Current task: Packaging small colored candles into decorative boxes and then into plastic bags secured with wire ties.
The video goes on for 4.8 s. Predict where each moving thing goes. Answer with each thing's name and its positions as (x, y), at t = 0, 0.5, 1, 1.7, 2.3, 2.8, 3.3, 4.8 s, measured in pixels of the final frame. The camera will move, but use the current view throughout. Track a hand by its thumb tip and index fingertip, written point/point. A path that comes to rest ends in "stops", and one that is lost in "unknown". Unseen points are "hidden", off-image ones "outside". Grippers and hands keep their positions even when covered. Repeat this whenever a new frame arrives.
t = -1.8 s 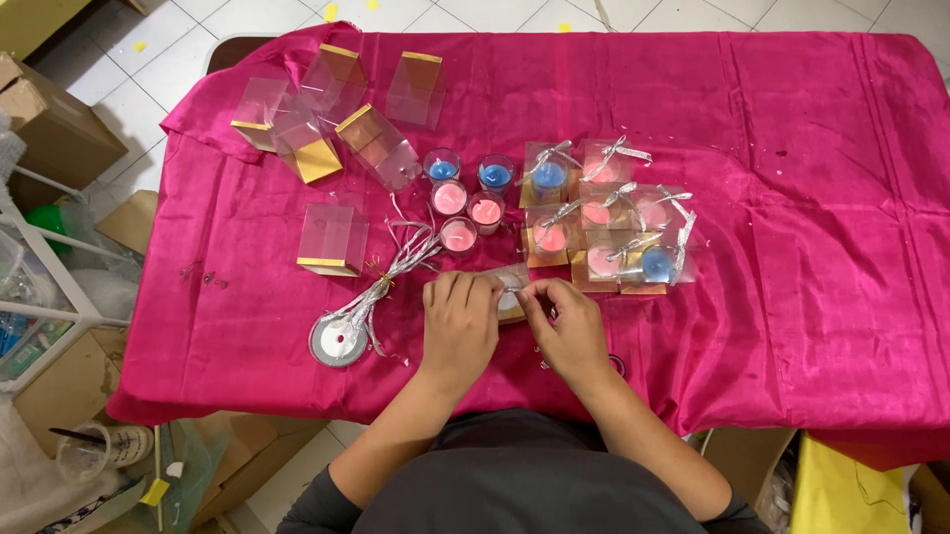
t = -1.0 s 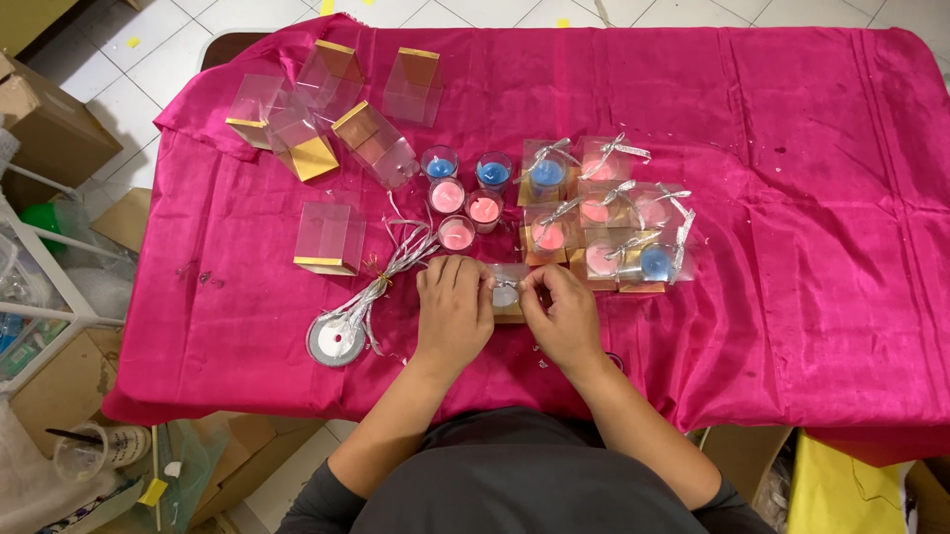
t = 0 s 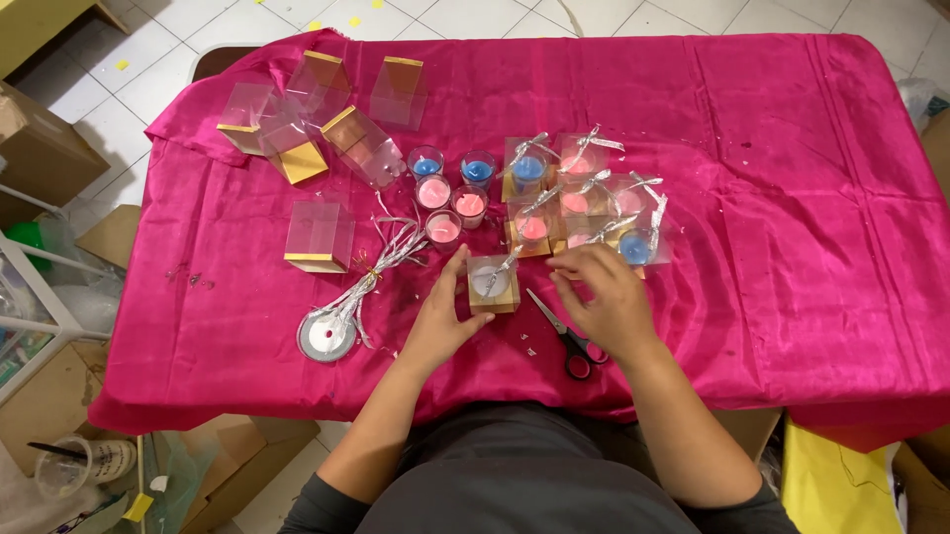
left hand: (491, 321)/(463, 247) (491, 318)/(477, 259) (494, 289)/(490, 263) (492, 275)/(490, 265) (490, 285)/(495, 285) (487, 287)/(493, 287) (484, 285)/(488, 286) (478, 287)/(477, 296)
right hand: (552, 276)/(548, 265) (495, 273)/(493, 276) (498, 261)/(506, 261) (502, 274)/(498, 267) (503, 276)/(500, 262) (504, 277)/(493, 262) (493, 276)/(487, 266) (495, 267)/(492, 263)

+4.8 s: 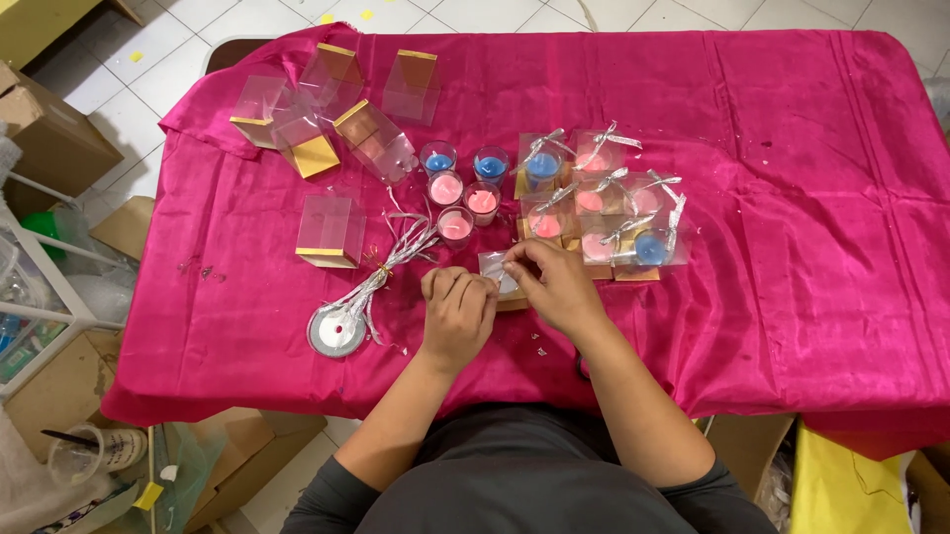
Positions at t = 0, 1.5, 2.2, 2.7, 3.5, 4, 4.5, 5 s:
clear gold-based box with grey candle and ribbon: (503, 279) (503, 278) (502, 278) (503, 278) (506, 278) (512, 281) (528, 264) (541, 245)
left hand: (491, 286)/(490, 295) (491, 285)/(503, 275) (489, 287)/(494, 293) (494, 289)/(487, 286) (493, 265)/(492, 268) (506, 292)/(495, 257) (529, 294)/(518, 239) (545, 272)/(530, 219)
right hand: (509, 266)/(506, 262) (525, 279)/(508, 259) (508, 260)/(504, 259) (519, 275)/(513, 256) (521, 275)/(518, 257) (532, 276)/(528, 258) (574, 265)/(569, 253) (572, 327)/(561, 316)

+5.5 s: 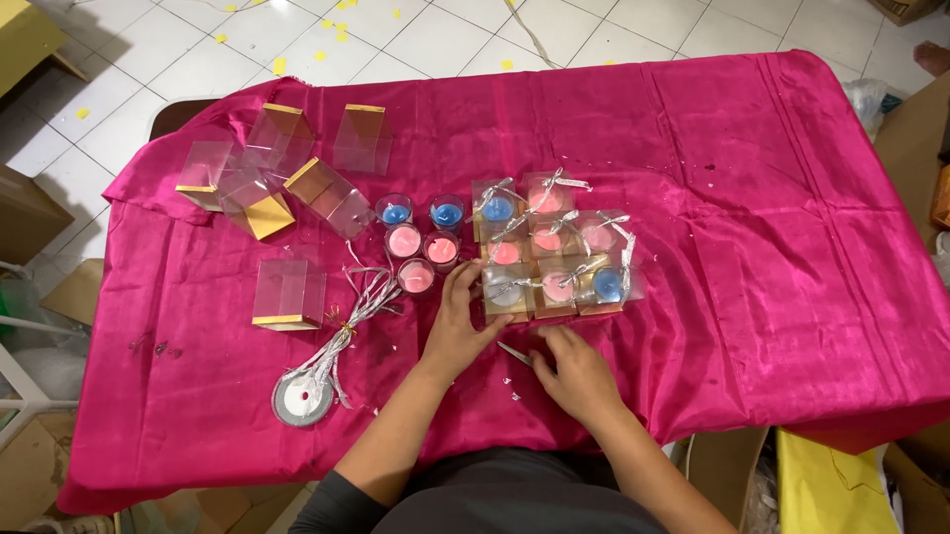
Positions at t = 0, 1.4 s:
left hand: (513, 320)/(483, 266) (494, 334)/(478, 277)

